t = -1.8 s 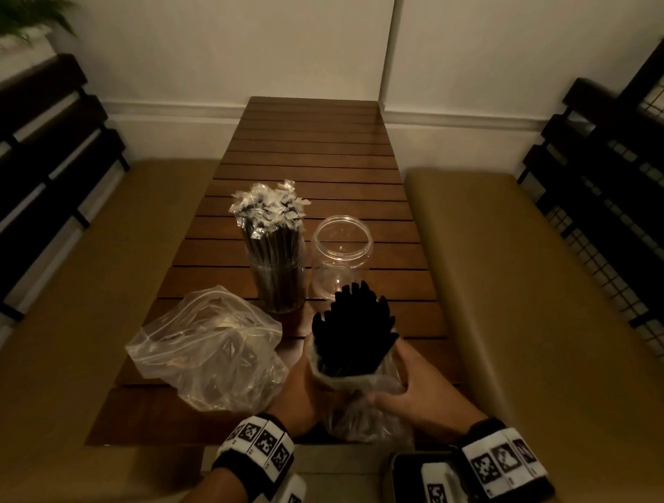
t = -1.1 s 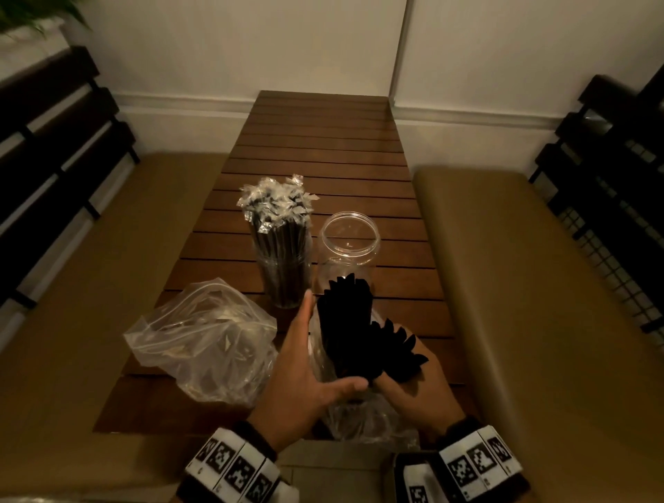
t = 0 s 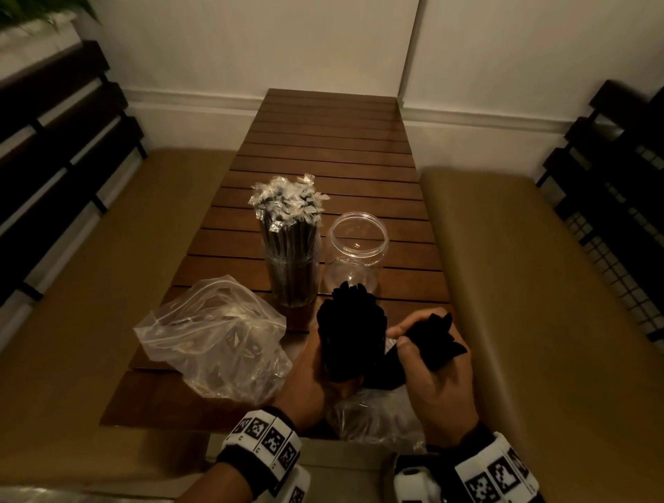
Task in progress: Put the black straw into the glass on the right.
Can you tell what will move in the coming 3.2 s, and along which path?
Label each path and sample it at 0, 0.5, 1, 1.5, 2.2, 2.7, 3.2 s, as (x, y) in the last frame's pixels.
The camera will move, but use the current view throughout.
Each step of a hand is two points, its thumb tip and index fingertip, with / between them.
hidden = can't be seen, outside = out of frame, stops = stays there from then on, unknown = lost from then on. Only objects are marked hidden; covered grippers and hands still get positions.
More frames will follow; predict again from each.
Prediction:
handful of black straws: (417, 351) (485, 306) (438, 176) (381, 227) (369, 252) stops
left hand: (363, 361)/(356, 340) (323, 329)/(345, 323) (321, 348)/(341, 323) (336, 336)/(338, 329) (344, 365)/(343, 326) (373, 366)/(352, 346) (359, 381)/(330, 338)
right hand: (402, 339)/(398, 334) (471, 282)/(477, 274) (431, 146)/(438, 137) (369, 211)/(373, 204) (391, 231)/(398, 216) (351, 363)/(354, 313) (364, 364)/(365, 351)

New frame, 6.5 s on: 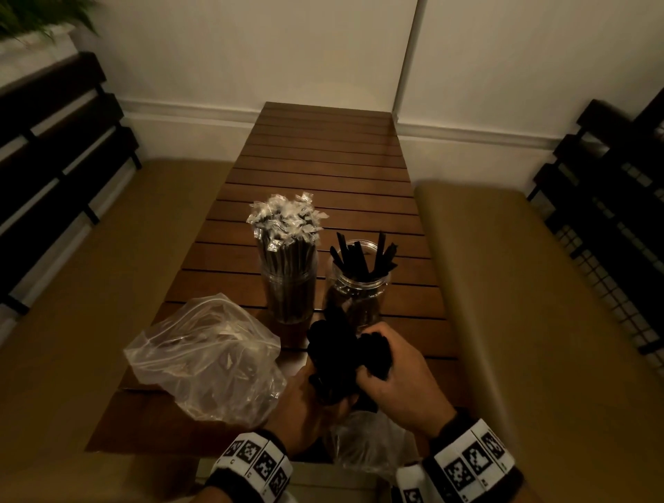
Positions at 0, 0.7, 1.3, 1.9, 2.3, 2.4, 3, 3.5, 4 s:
handful of black straws: (373, 355) (454, 232) (374, 233) hidden hidden hidden hidden hidden hidden
handful of black straws: hidden hidden hidden hidden hidden hidden (371, 368) (401, 339) (445, 197)
clear plastic straw bag: (369, 440) (378, 429) (376, 424) (371, 424) (372, 438) (372, 441) (372, 447) (373, 430) (375, 423)
left hand: (363, 399)/(340, 365) (358, 400)/(335, 365) (351, 396)/(337, 363) (355, 394)/(326, 367) (357, 398)/(349, 370) (362, 404)/(352, 372) (344, 411)/(329, 374) (354, 400)/(351, 388) (347, 413)/(345, 386)
right hand: (355, 367)/(357, 352) (454, 196)/(456, 192) (360, 222)/(364, 218) (405, 303)/(383, 289) (355, 372)/(360, 299) (352, 376)/(350, 301) (346, 378)/(351, 364) (375, 330)/(378, 330) (418, 181)/(425, 176)

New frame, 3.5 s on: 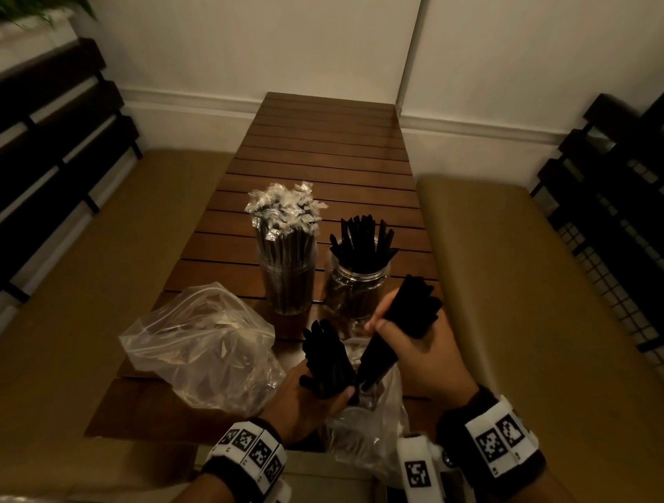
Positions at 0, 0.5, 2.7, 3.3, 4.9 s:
handful of black straws: (398, 330) (445, 186) hidden hidden hidden
handful of black straws: hidden hidden (365, 365) (387, 358) (380, 206)
clear plastic straw bag: (369, 420) (369, 411) (370, 445) (364, 435) (359, 405)
left hand: (351, 391)/(348, 378) (343, 403)/(342, 376) (346, 393)/(350, 384) (361, 397)/(360, 386) (338, 380)/(332, 369)
right hand: (373, 321)/(376, 320) (419, 170)/(426, 164) (341, 387)/(347, 359) (358, 354)/(365, 353) (357, 198)/(356, 204)

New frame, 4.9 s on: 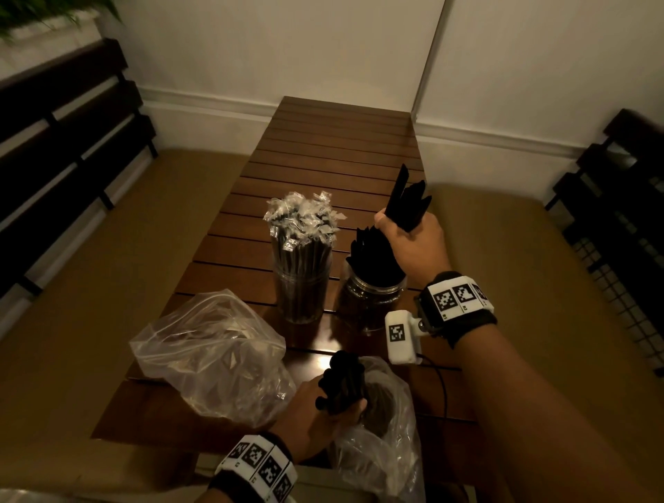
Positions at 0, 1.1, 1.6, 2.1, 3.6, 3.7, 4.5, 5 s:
bundle of black straws: (342, 382) (339, 383) (340, 382) (361, 374) (457, 302) (466, 294) (465, 242) (450, 212)
handful of black straws: (400, 220) (388, 231) hidden hidden hidden hidden hidden hidden
left hand: (350, 396)/(342, 382) (367, 407)/(363, 398) (361, 403)/(357, 401) (371, 399)/(372, 403) (368, 301)/(361, 271) (374, 302)/(362, 264) (402, 288)/(363, 243) (397, 287)/(366, 249)
right hand: (377, 211)/(375, 216) (368, 215)/(376, 210) (389, 226)/(401, 208) (333, 409)/(346, 367) (440, 276)/(428, 274) (455, 264)/(443, 262) (453, 210)/(459, 211) (441, 188)/(450, 184)

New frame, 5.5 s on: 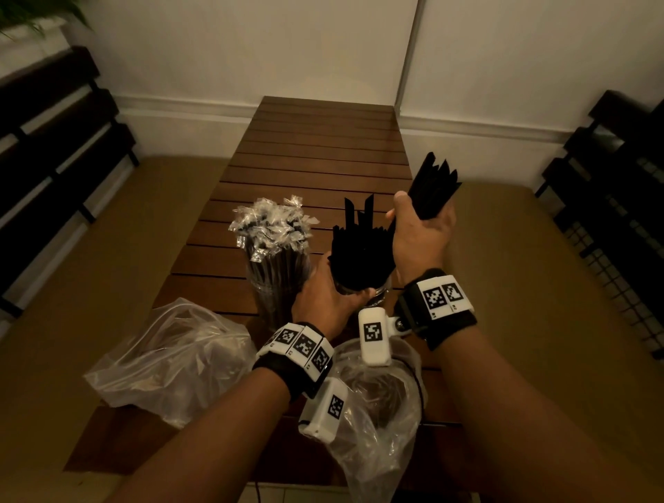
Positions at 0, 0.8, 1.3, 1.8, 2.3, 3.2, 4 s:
bundle of black straws: (417, 213) (364, 245) hidden hidden hidden hidden hidden
right hand: (398, 193)/(418, 181) (343, 208)/(359, 171) (332, 242)/(357, 199) (322, 259)/(334, 228) (327, 241)/(333, 217) (335, 238)/(342, 220) (388, 380)/(430, 288)

